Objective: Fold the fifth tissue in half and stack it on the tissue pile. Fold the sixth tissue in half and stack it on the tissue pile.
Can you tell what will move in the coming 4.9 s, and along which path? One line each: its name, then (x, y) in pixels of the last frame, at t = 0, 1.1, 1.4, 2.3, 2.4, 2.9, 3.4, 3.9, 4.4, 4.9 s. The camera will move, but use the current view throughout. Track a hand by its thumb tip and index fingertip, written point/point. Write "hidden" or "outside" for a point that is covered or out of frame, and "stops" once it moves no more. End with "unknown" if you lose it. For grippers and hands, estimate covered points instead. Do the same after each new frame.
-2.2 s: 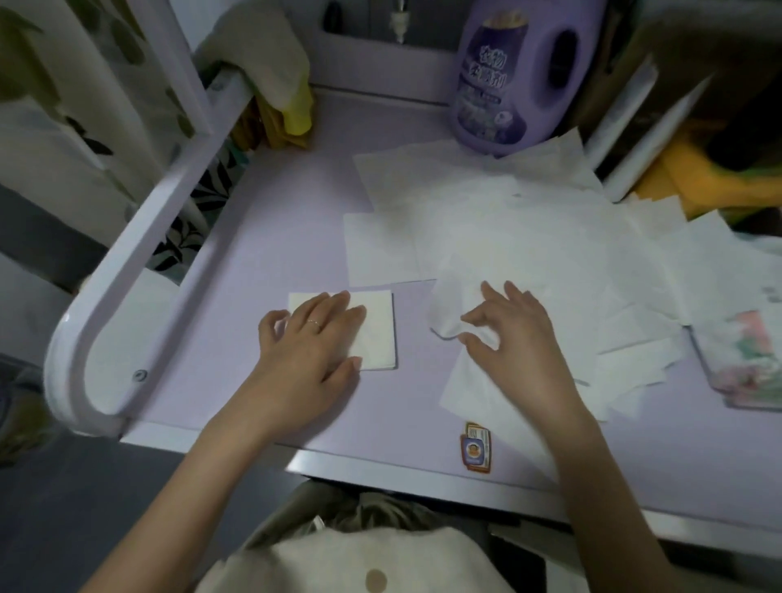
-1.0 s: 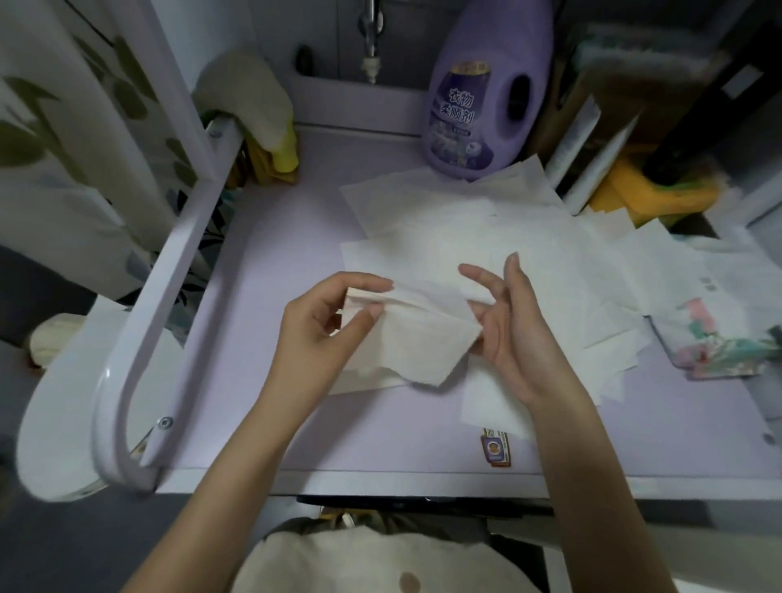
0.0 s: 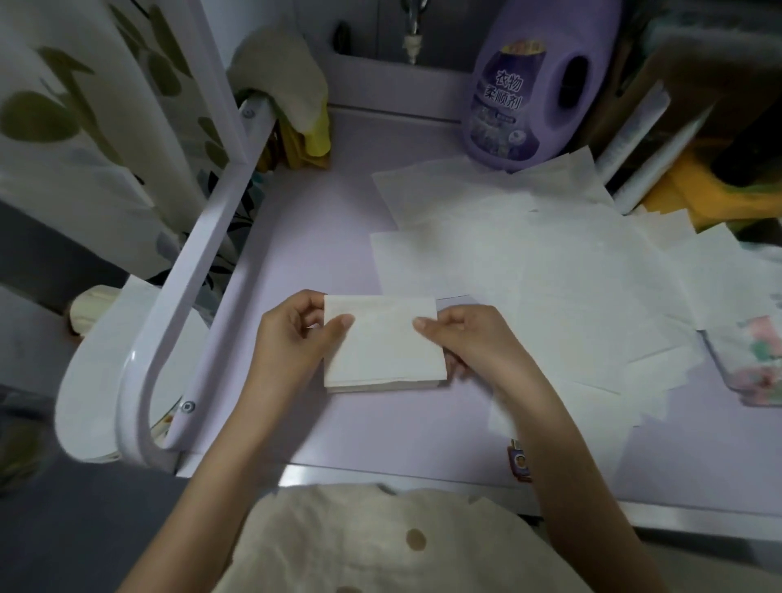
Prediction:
white tissue: (382, 340) (365, 336) (396, 324) stops
white tissue: (422, 263) (422, 263) (422, 263) (422, 263) (422, 263) (422, 263) (418, 264) (477, 196) (416, 290) (399, 279)
left hand: (347, 317)/(343, 313) (343, 343)/(332, 308) (343, 334)/(305, 290) (363, 405)/(351, 288) (361, 402)/(354, 286) (373, 392)/(358, 283) (364, 355)/(372, 293) (399, 341)/(377, 246) (399, 272)/(399, 243) (372, 255)/(374, 251)
right hand: (414, 317)/(423, 340) (412, 337)/(431, 339) (451, 325)/(447, 326) (377, 412)/(382, 298) (373, 408)/(376, 299) (357, 400)/(395, 295) (426, 293)/(427, 273) (502, 212)/(489, 205) (447, 267)/(457, 214) (450, 262)/(451, 252)

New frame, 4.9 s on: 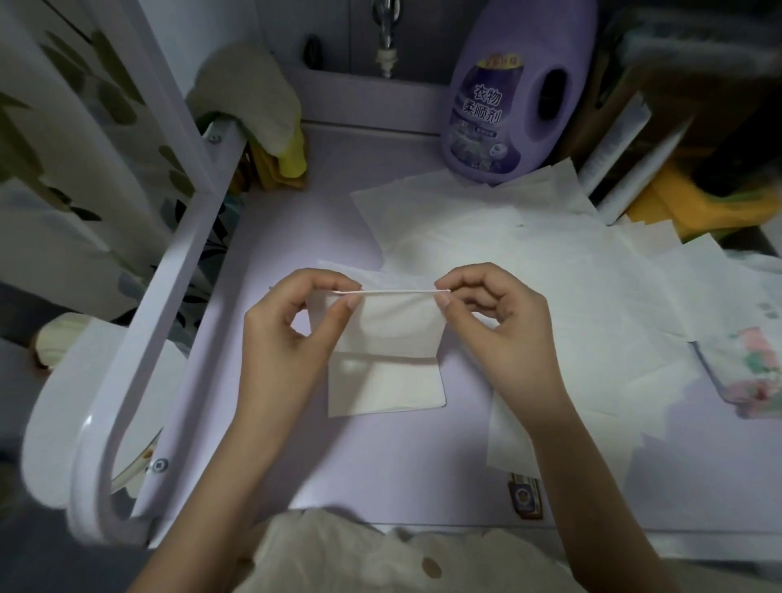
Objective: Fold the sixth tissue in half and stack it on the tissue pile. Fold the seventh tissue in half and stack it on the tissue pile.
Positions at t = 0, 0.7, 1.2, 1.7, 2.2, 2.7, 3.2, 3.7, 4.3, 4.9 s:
white tissue: (385, 315) (380, 297) (374, 323) (380, 342) (378, 369) (379, 371) (381, 372) stops
left hand: (354, 293)/(356, 290) (370, 312)/(377, 255) (347, 308)/(353, 293) (349, 310)/(340, 306) (344, 364)/(331, 345) (345, 366)/(331, 344) (345, 368)/(326, 339) (343, 350)/(311, 314) (342, 338)/(301, 291) (353, 314)/(341, 279)
right hand: (438, 296)/(438, 286) (445, 300)/(436, 270) (429, 311)/(427, 305) (413, 320)/(416, 325) (412, 344)/(433, 367) (416, 351)/(438, 363) (417, 352)/(438, 361) (434, 339)/(434, 314) (465, 319)/(469, 280) (455, 281)/(455, 290)

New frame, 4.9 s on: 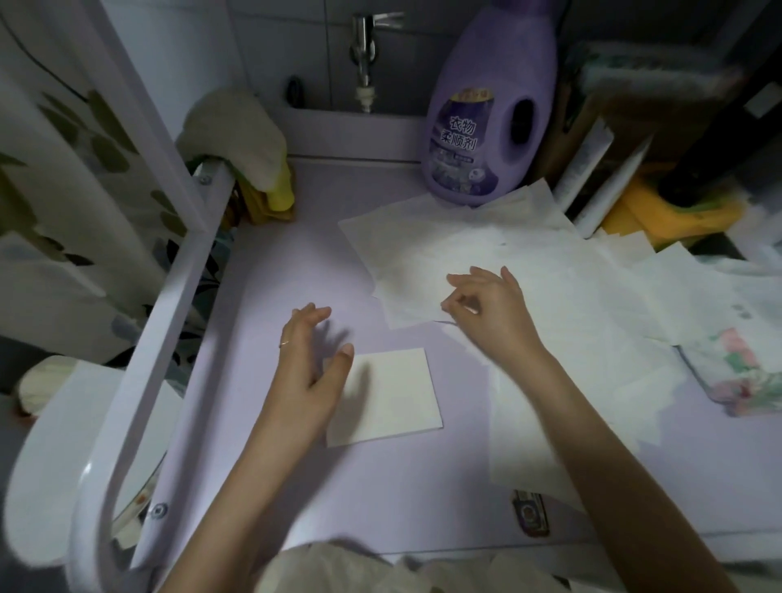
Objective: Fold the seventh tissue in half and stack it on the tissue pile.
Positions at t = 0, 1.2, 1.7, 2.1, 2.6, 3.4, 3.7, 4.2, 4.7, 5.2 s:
white tissue: (464, 284) (431, 306) (392, 323) (392, 343) (375, 387) (375, 400) (374, 401) (375, 403) (385, 394) (385, 394)
left hand: (348, 342)/(334, 308) (415, 338)/(360, 244) (377, 313)/(382, 293) (374, 313)/(369, 310) (350, 362)/(339, 346) (335, 367)/(326, 352) (335, 372)/(327, 350) (328, 366)/(310, 339) (401, 417)/(376, 354) (406, 432)/(386, 322)
right hand: (445, 302)/(446, 310) (477, 250)/(455, 249) (429, 312)/(426, 279) (427, 308)/(426, 308) (402, 366)/(402, 387) (410, 379)/(442, 396) (411, 381)/(440, 395) (411, 380)/(435, 385) (410, 377)/(410, 336) (397, 342)/(392, 287)

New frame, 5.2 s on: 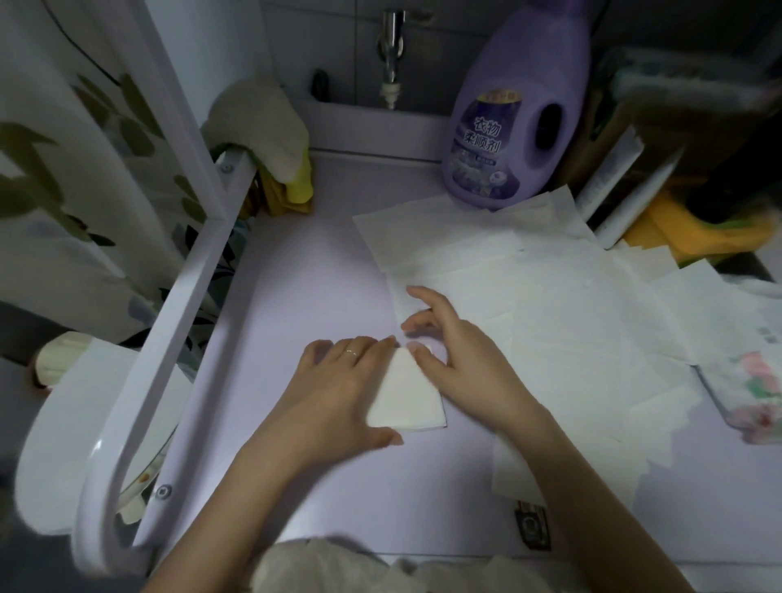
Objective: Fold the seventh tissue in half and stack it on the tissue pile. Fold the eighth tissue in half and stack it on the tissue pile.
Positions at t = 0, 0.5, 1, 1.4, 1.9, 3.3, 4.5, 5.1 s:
white tissue: (413, 231) (412, 230) (408, 249) (407, 302) (396, 362) (386, 392) (373, 399) (377, 398)
stack of folded white tissues: (401, 395) (401, 395) (401, 395) (401, 395) (401, 395) (401, 395) (365, 423) (366, 428)
left hand: (411, 434)/(398, 322) (414, 443)/(392, 320) (390, 355)/(361, 265) (376, 313)/(385, 305) (376, 339)/(366, 325) (347, 372)/(328, 343) (306, 380)/(291, 307) (350, 365)/(302, 343)
right hand: (408, 342)/(406, 287) (405, 262)/(406, 253) (443, 212)/(439, 227) (447, 243)/(442, 241) (421, 329)/(428, 333) (410, 363)/(423, 344) (381, 360)/(392, 326) (395, 348)/(386, 320)

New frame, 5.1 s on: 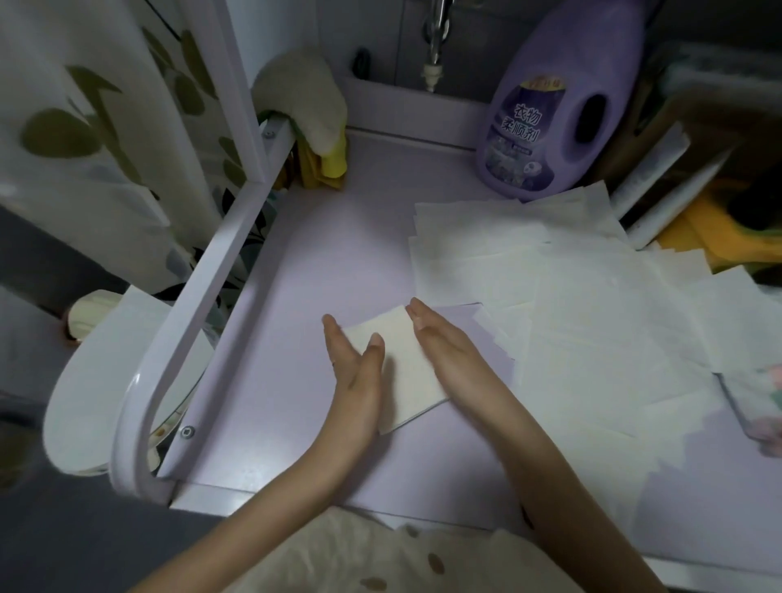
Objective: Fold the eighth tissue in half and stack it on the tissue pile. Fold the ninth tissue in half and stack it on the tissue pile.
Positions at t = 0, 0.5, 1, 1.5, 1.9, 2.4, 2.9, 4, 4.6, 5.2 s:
white tissue: (395, 368) (400, 368) (402, 358) (428, 350) (428, 350) (428, 350) (428, 350) hidden hidden hidden
white tissue: (586, 336) (586, 336) (586, 336) (586, 336) (586, 336) (586, 336) (530, 346) (438, 352) (420, 336) (400, 341)
stack of folded white tissues: (395, 372) (406, 365) (420, 357) (450, 337) stops
left hand: (371, 334)/(326, 310) (380, 340)/(368, 284) (366, 346)/(362, 298) (407, 364)/(409, 313) (403, 362)/(411, 306) (437, 359)/(464, 332) (493, 367)/(477, 303) (416, 306)/(415, 257) (394, 287)/(402, 279) (362, 331)/(353, 305)
right hand: (416, 321)/(409, 295) (449, 368)/(481, 337) (435, 350)/(467, 302) (484, 300)/(487, 287) (479, 307)/(493, 292) (614, 327)/(667, 305) (570, 307)/(576, 275) (482, 316)/(477, 304) (463, 310)/(462, 301) (434, 337)/(449, 363)

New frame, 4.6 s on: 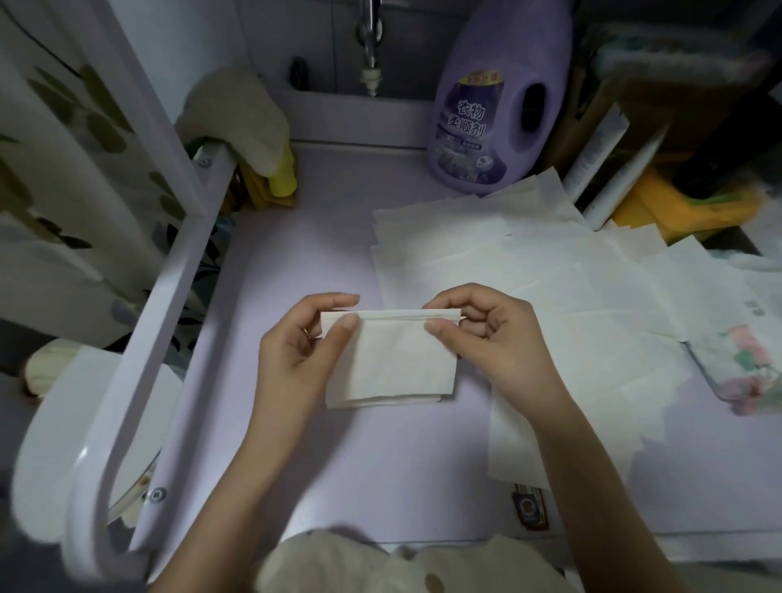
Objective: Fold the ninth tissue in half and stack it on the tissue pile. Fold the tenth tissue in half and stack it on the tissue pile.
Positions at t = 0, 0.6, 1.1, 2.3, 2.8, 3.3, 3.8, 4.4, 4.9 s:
white tissue: (390, 356) (373, 359) (380, 364) (386, 363) (386, 363) (386, 363) (386, 363) (386, 363) hidden
white tissue: hidden (525, 313) (525, 313) (525, 313) (523, 307) (446, 310) (428, 350) (391, 327) (373, 344)
left hand: (354, 311)/(362, 301) (332, 356)/(318, 330) (340, 362)/(328, 339) (348, 355)/(317, 318) (337, 333)/(291, 283) (429, 360)/(389, 280) (413, 348)/(399, 277) (348, 314)/(355, 312) (342, 336)/(339, 330)
right hand: (430, 322)/(428, 314) (407, 350)/(426, 373) (418, 355)/(436, 373) (421, 335)/(424, 312) (461, 304)/(461, 297) (503, 245)/(496, 262) (474, 270)/(466, 240) (435, 301)/(438, 304) (408, 334)/(416, 351)

